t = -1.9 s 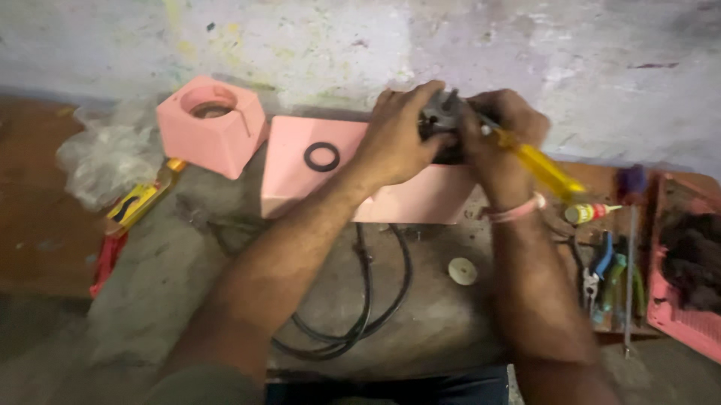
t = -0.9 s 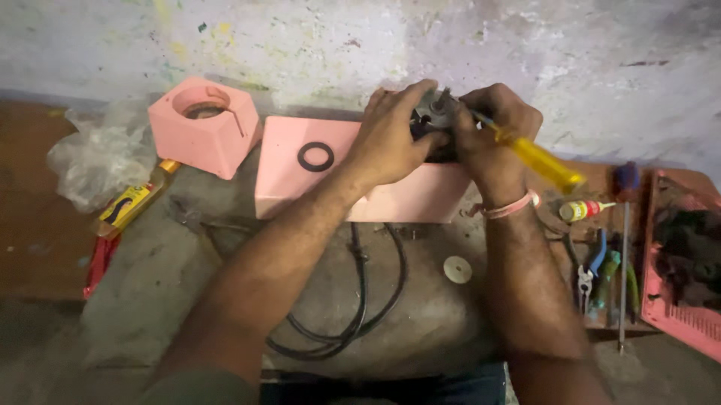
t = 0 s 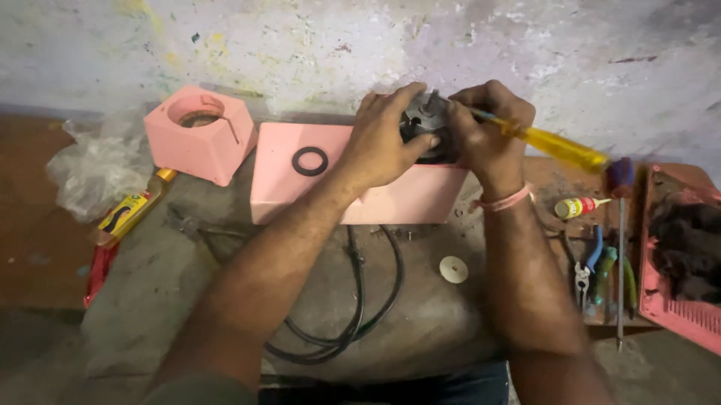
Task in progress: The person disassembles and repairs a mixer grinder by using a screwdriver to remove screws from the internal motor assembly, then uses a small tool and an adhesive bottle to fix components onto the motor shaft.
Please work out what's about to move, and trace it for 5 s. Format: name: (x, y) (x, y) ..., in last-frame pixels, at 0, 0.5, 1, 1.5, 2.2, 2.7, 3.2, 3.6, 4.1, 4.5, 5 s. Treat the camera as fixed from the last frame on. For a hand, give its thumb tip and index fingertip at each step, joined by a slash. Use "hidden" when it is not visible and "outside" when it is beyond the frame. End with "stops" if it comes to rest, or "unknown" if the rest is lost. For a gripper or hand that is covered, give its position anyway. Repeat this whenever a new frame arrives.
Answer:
yellow-handled screwdriver: (527, 134) (558, 126) (517, 158) (526, 149) (529, 163) (523, 163) (528, 141) (539, 137) (588, 114) (467, 220) (467, 220)
left hand: (429, 143)/(421, 87) (432, 138)/(419, 81) (430, 140)/(420, 83) (429, 141)/(421, 84) (433, 138)/(422, 80) (433, 140)/(422, 82) (434, 139)/(423, 83) (432, 143)/(422, 85) (438, 143)/(429, 86) (444, 139)/(441, 84) (423, 136)/(417, 82)
right hand: (461, 102)/(465, 103) (470, 112)/(473, 111) (450, 118)/(463, 118) (459, 107)/(470, 111) (457, 120)/(463, 128) (459, 118)/(468, 121) (454, 109)/(460, 107) (456, 114)/(461, 116) (544, 139)/(536, 143) (546, 198)/(566, 185) (531, 218)/(541, 211)

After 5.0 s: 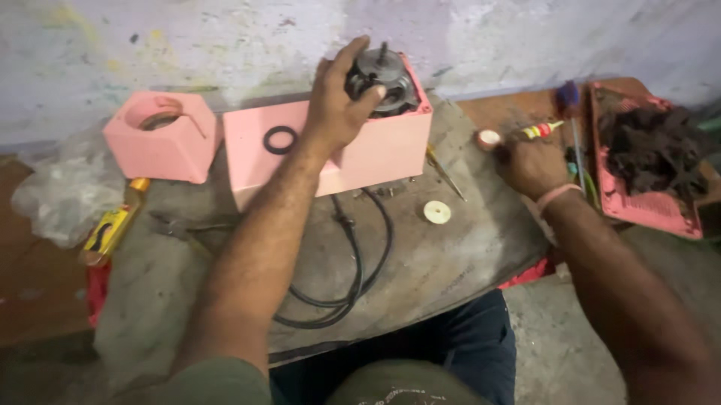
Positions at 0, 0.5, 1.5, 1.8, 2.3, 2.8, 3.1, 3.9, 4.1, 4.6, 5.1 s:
small dark flat strip: hidden (381, 45) (377, 55) (382, 49) (388, 42) (383, 48) (385, 47) (374, 45) (381, 49) (378, 52) (385, 96)
left hand: (378, 94)/(361, 41) (369, 79)/(351, 26) (384, 92)/(368, 49) (380, 96)/(372, 48) (392, 112)/(375, 53) (403, 115)/(369, 51) (374, 96)/(372, 49) (377, 99)/(369, 56) (374, 95)/(369, 51) (370, 96)/(365, 51) (363, 96)/(371, 53)
right hand: (496, 156)/(503, 148) (406, 49)/(400, 35) (378, 54)/(382, 46) (387, 49)/(391, 43) (399, 46)/(396, 38) (391, 55)/(390, 56) (393, 58)/(390, 63) (389, 43)/(380, 37) (399, 60)/(389, 54) (392, 52)/(384, 48) (401, 91)/(389, 91)

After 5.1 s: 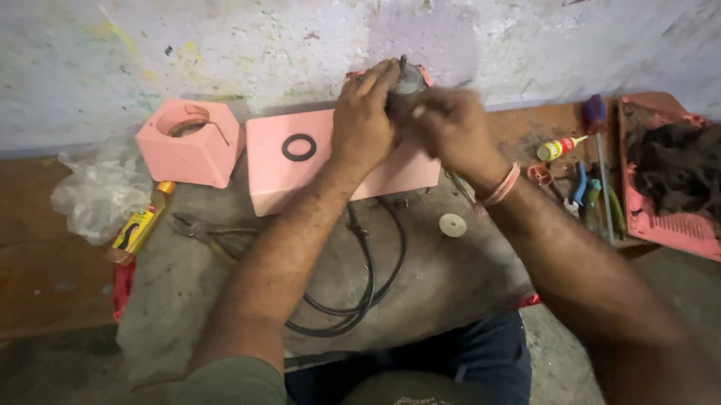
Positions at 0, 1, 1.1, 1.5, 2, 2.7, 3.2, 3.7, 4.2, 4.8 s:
small dark flat strip: (408, 104) (407, 68) (409, 77) (406, 69) (402, 57) (412, 65) (409, 60) (401, 67) (440, 62) (428, 69)
left hand: (386, 103)/(396, 61) (398, 103)/(395, 59) (394, 109)/(397, 64) (397, 109)/(396, 60) (410, 110)/(371, 42) (399, 109)/(375, 63) (404, 107)/(377, 61) (409, 118)/(377, 46) (403, 110)/(384, 63) (404, 111)/(387, 61)
right hand: (424, 99)/(412, 99) (413, 80)/(406, 89) (423, 76)/(424, 89) (422, 80)/(415, 87) (426, 58)/(418, 56) (424, 76)/(411, 65) (424, 76)/(411, 65) (428, 73)/(418, 59) (446, 82)/(439, 67) (453, 82)/(426, 64)

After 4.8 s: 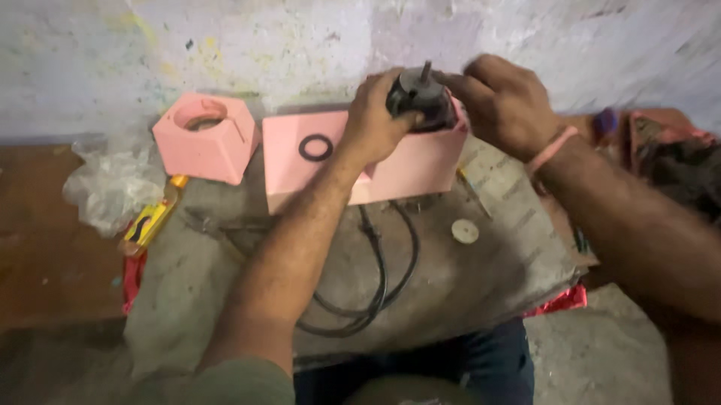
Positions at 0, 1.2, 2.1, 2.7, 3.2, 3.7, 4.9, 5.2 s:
small dark flat strip: (443, 78) (426, 70) (410, 80) (408, 78) (406, 75) (403, 81) (411, 76) (408, 72)
left hand: (417, 117)/(402, 68) (420, 124)/(390, 56) (413, 120)/(400, 71) (415, 121)/(397, 79) (417, 117)/(396, 75) stops
right hand: (467, 91)/(442, 73) (443, 91)/(426, 69) (429, 95)/(414, 76) (435, 53)/(423, 41) (415, 64)/(402, 54) (417, 90)/(417, 76) (407, 82)/(417, 61) (421, 98)/(409, 80)

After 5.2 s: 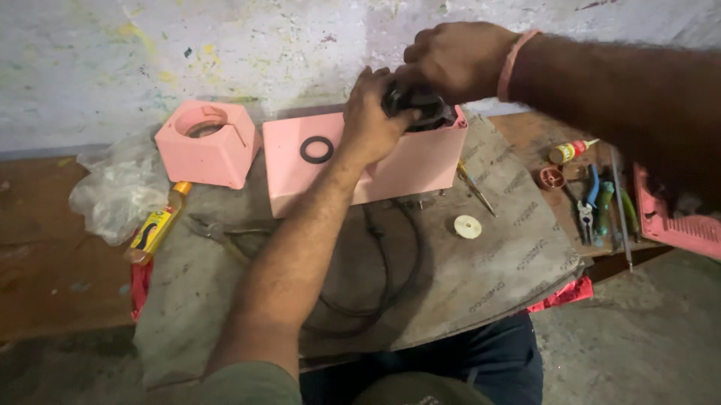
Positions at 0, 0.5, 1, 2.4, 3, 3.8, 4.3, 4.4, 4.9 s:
yellow-handled screwdriver: (469, 181) (469, 181) (469, 181) (469, 181) (469, 181) (469, 181) (472, 175) (472, 174) (475, 168)
small dark flat strip: (403, 74) (484, 18) (421, 75) (437, 82) (434, 75) hidden hidden hidden hidden
white plastic disc: (467, 226) (467, 226) (467, 226) (467, 226) (467, 226) (467, 226) (469, 148) (447, 138) (423, 102)
left hand: (414, 116)/(390, 76) (412, 118)/(391, 78) (412, 121)/(389, 79) (414, 116)/(393, 77) (413, 116)/(395, 77) (407, 89)/(381, 50) (472, 157)/(481, 120) (461, 138)/(471, 111) (428, 116)/(439, 72)
right hand: (416, 99)/(404, 82) (430, 40)/(439, 48) (426, 62)/(443, 57) (449, 98)/(434, 90) (445, 97)/(426, 77) (486, 165)/(494, 135) (471, 163)/(504, 122) (464, 167)/(495, 124) (490, 190)/(490, 179)

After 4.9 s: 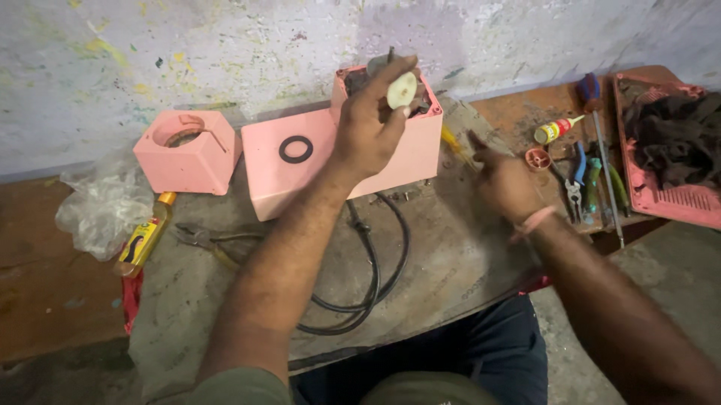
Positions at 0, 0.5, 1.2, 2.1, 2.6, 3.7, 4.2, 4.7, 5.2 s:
yellow-handled screwdriver: (464, 154) (561, 138) (494, 132) (503, 108) (513, 61) (527, 177) (519, 176) (521, 151) (525, 95)
white plastic disc: (401, 91) (402, 95) (406, 101) (406, 98) (405, 99) (388, 99) (394, 91) (406, 98) (410, 102)
left hand: (404, 106)/(409, 59) (409, 116)/(401, 66) (410, 118)/(407, 74) (415, 117)/(409, 72) (412, 119)/(405, 74) (413, 118)/(392, 74) (398, 111)/(402, 67) (413, 114)/(408, 71) (419, 115)/(407, 78)
right hand: (481, 176)/(481, 165) (474, 138)/(477, 131) (423, 110)/(429, 106) (421, 109)/(423, 103) (425, 98)/(426, 95) (449, 148)/(452, 142) (434, 133)/(438, 127) (435, 117)/(445, 111) (431, 112)/(429, 104)

